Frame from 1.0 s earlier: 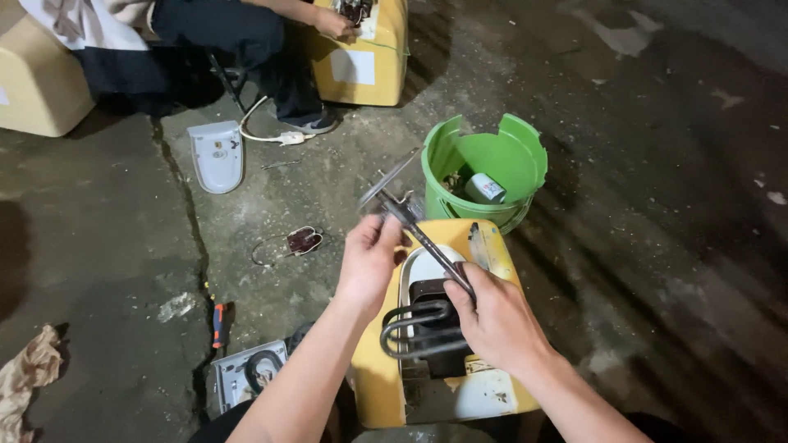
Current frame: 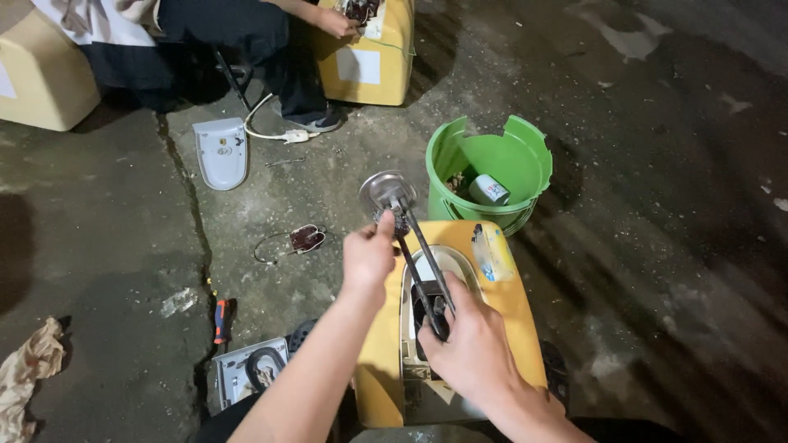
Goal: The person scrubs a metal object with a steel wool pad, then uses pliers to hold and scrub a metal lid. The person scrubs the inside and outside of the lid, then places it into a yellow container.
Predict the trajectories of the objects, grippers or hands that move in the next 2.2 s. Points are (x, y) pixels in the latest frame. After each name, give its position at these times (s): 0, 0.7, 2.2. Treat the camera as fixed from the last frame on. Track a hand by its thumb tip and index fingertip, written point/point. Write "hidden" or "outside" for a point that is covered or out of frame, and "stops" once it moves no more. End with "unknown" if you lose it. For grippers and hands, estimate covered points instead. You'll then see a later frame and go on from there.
metal heating element with round lid flange: (415, 252) (435, 247) (412, 250)
steel wool pad: (394, 221) (417, 232) (381, 208)
left hand: (387, 217)/(397, 234) (420, 237)/(424, 253) (378, 213)/(391, 218)
right hand: (434, 329)/(445, 276) (444, 318)/(454, 258) (436, 319)/(445, 266)

